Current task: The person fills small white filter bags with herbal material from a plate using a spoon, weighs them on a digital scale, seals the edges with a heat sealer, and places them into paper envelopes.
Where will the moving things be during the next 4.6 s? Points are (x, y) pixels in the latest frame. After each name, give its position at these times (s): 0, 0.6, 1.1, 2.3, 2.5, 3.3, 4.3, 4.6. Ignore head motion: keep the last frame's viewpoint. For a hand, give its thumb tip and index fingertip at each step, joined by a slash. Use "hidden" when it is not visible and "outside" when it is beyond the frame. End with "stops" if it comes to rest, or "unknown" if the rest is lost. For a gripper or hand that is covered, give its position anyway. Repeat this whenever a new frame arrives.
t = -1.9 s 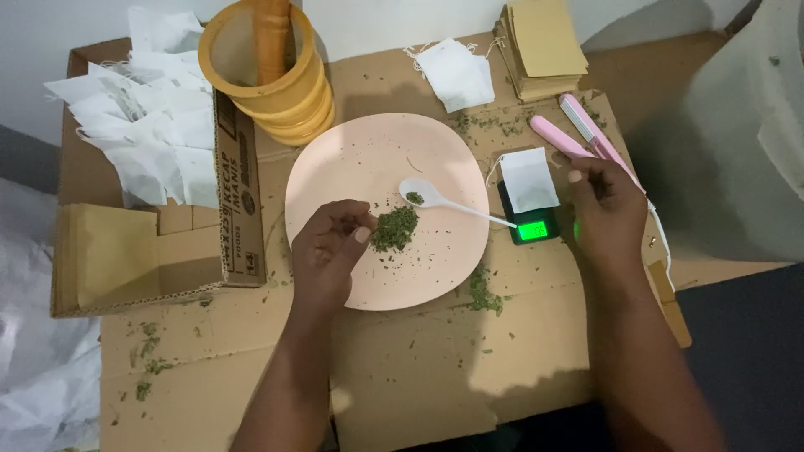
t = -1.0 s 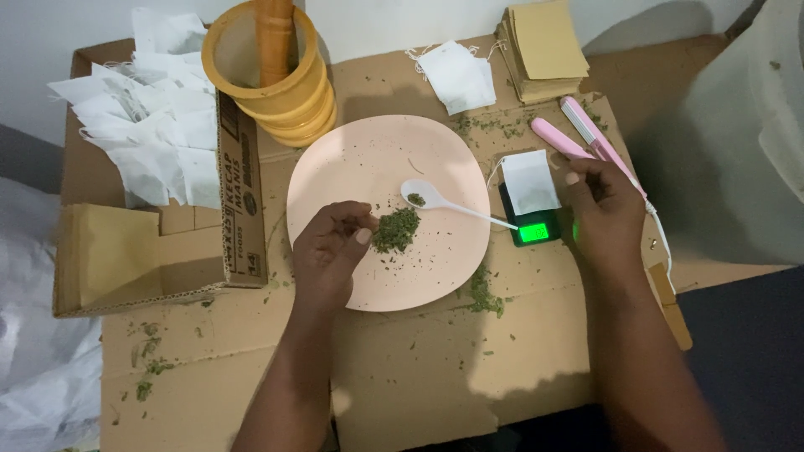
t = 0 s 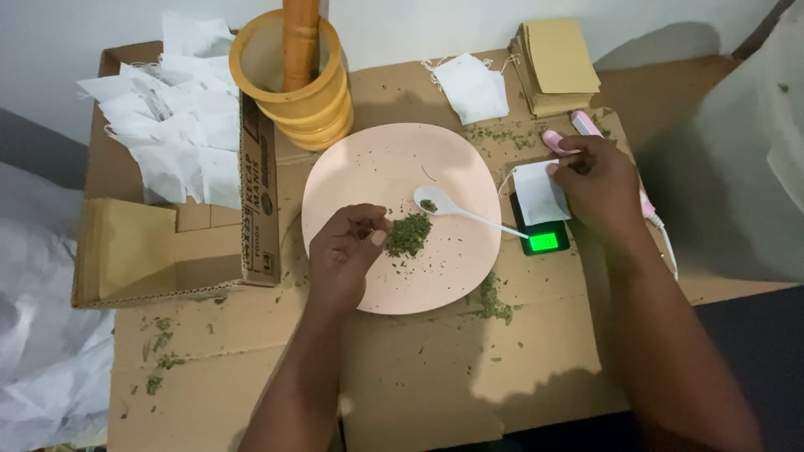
white filter bag with herbs: (539, 192) (409, 220) (363, 217) (375, 222) (380, 221) (395, 217) (401, 220) (402, 219)
white plastic spoon: (457, 211) (451, 210) (447, 209) (399, 188) (389, 196) (421, 199) hidden hidden
left hand: (381, 235)/(382, 215) (397, 240)/(375, 192) (358, 213)/(353, 209) (357, 217)/(365, 236) (360, 219)/(371, 242) (385, 243)/(369, 189) stops
right hand: (557, 170)/(561, 146) (434, 211)/(437, 182) (452, 221)/(463, 201) (438, 170)/(430, 187) (462, 173)/(433, 205) (470, 176)/(447, 205) (437, 207)/(436, 199) (445, 205)/(443, 199)

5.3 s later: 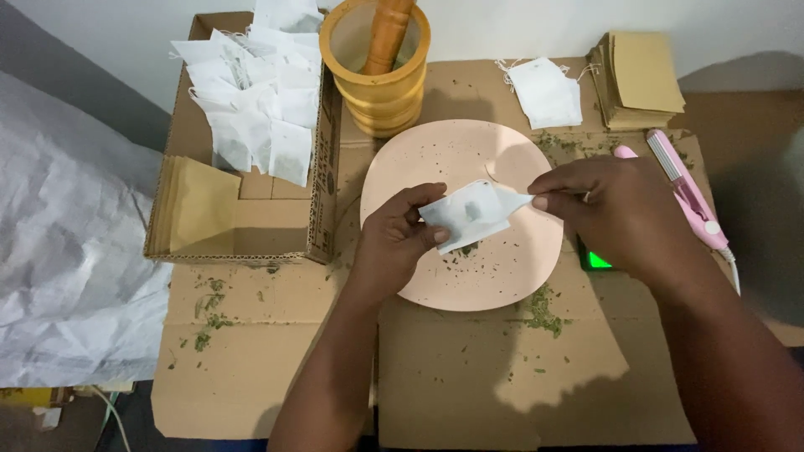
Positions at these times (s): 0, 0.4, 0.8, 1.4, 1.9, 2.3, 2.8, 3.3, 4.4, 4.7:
white filter bag with herbs: (464, 217) (460, 217) (436, 205) (428, 204) (459, 211) (484, 218) (475, 218) (476, 220) (465, 229) (467, 230)
white plastic spoon: (520, 200) (529, 192) (535, 185) (491, 203) (495, 197) stops
left hand: (444, 234)/(440, 193) (442, 234)/(438, 191) (427, 213)/(425, 191) (411, 199)/(417, 196) (442, 212)/(446, 205) (450, 224)/(446, 210) (454, 225)/(460, 226) (436, 224)/(440, 208) (466, 244)/(449, 205) (444, 228)/(443, 201)
right hand: (540, 201)/(534, 188) (555, 192)/(547, 183) (557, 191)/(554, 182) (483, 227)/(483, 209) (488, 213)/(481, 206) (511, 208)/(499, 207) (501, 212)/(492, 210) (507, 212)/(496, 210) (494, 220)/(482, 221) (497, 216)/(487, 220)

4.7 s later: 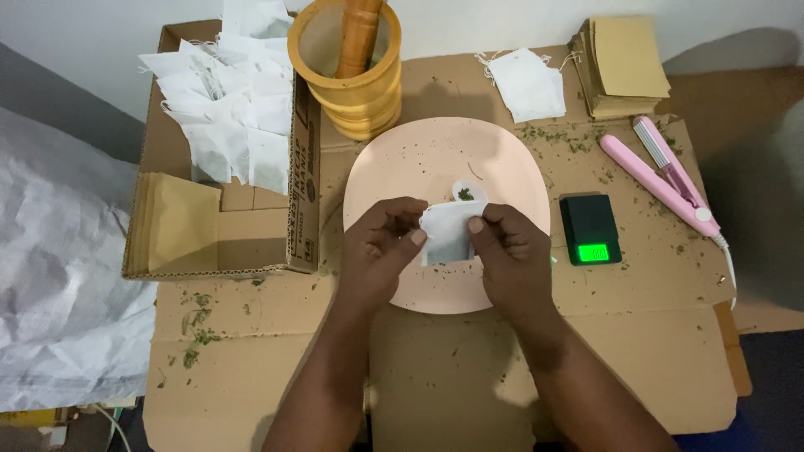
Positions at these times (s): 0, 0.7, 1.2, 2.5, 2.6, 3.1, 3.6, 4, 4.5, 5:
white filter bag with herbs: (448, 232) (450, 232) (588, 200) (470, 236) (462, 235) (445, 225) (439, 223) stops
left hand: (425, 231)/(423, 204) (439, 235)/(442, 211) (420, 227)/(422, 202) (449, 247)/(449, 223) (451, 246)/(449, 231) (427, 230)/(426, 230) (424, 227)/(422, 229) (418, 230)/(417, 229) stops
right hand: (477, 217)/(468, 221) (477, 216)/(468, 222) (613, 190)/(603, 189) (500, 219)/(493, 213) (492, 219)/(483, 212) (652, 206)/(610, 194) (635, 228)/(597, 214) (638, 227)/(596, 217) (637, 227)/(597, 218) (631, 227)/(630, 210)

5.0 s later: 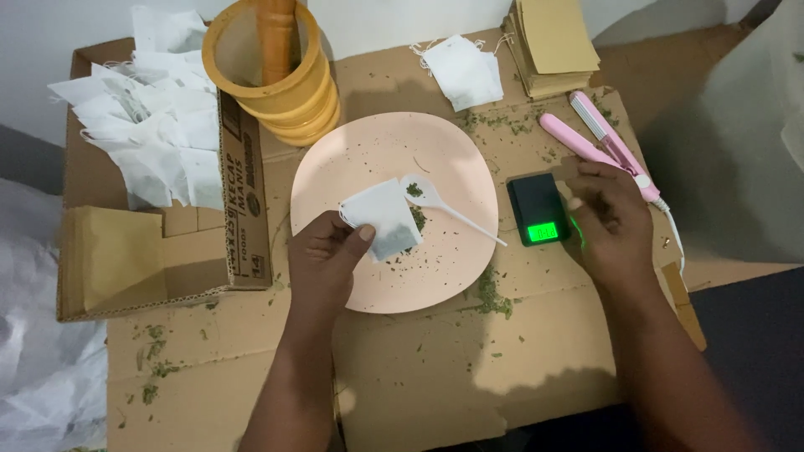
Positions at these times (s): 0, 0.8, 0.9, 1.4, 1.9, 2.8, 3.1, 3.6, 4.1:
left hand: (363, 231)/(362, 230) (362, 228)/(362, 231) (362, 229)/(361, 230) (370, 228)/(360, 241) (374, 231)/(366, 239) (377, 232)/(378, 230) (373, 232)/(373, 228) (377, 232)/(369, 243) (374, 230)/(375, 228)
right hand: (572, 201)/(570, 185) (571, 221)/(565, 187) (572, 219)/(567, 187) (574, 208)/(574, 185) (572, 183)/(577, 165) (432, 235)/(425, 209) (459, 223)/(454, 200) (589, 210)/(556, 195) (568, 206)/(536, 194)

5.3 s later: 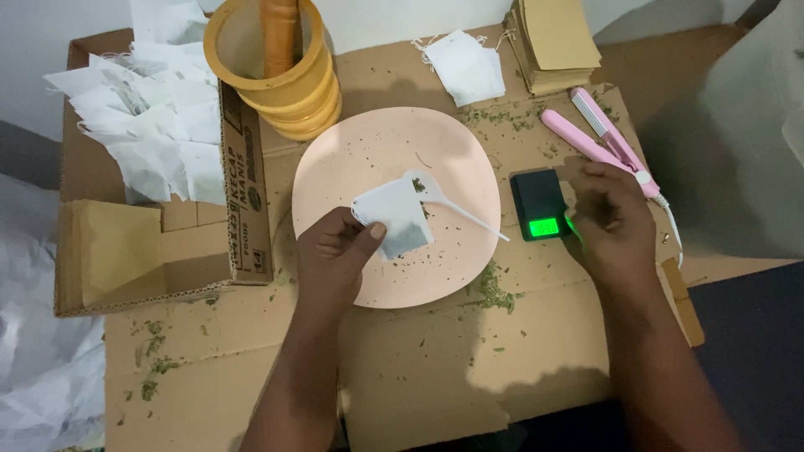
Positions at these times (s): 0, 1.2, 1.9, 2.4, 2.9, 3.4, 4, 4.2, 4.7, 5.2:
white filter bag with herbs: (393, 218) (393, 219) (397, 218) (409, 212) (548, 174) (554, 177) (543, 184) stops
right hand: (578, 211)/(574, 182) (573, 210)/(574, 185) (453, 228)/(452, 196) (440, 225)/(445, 187) (570, 191)/(588, 157) (573, 193)/(592, 165) (564, 195)/(584, 167) (572, 194)/(583, 172) (606, 184)/(605, 172) (608, 183)/(609, 174)

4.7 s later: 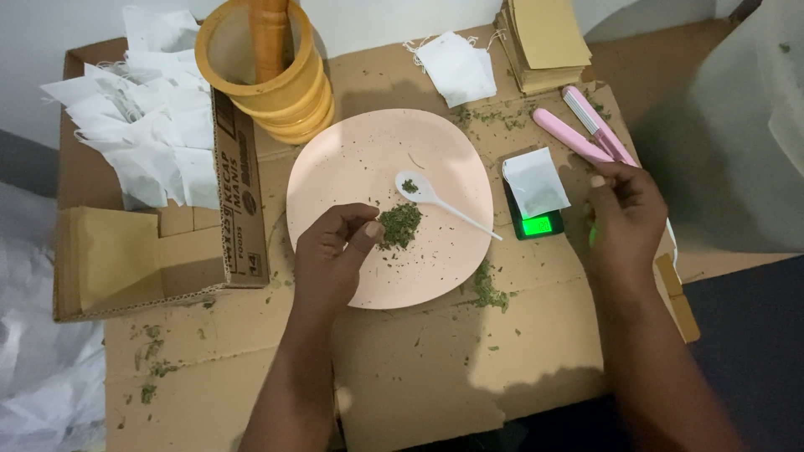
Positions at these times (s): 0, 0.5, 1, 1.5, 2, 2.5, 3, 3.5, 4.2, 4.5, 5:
white filter bag with herbs: (535, 182) (535, 182) (535, 182) (535, 182) (535, 182) (535, 182) (532, 182) (536, 184) (419, 219) (373, 217) (363, 206)
left hand: (376, 225)/(376, 217) (375, 225)/(375, 217) (375, 225)/(376, 216) (375, 225)/(377, 217) (377, 225)/(377, 218) (376, 226)/(376, 218) (375, 225)/(377, 214) (378, 227)/(379, 213) (400, 248)/(391, 211) (369, 227)/(366, 222) (358, 229)/(353, 222)
right hand: (595, 181)/(594, 169) (598, 180)/(598, 171) (599, 178)/(597, 171) (598, 179)/(597, 171) (597, 179)/(595, 172) (577, 180)/(579, 170) (562, 188)/(570, 171) (566, 191)/(564, 172) (455, 222)/(455, 217) (449, 222)/(445, 209) (559, 202)/(534, 188)

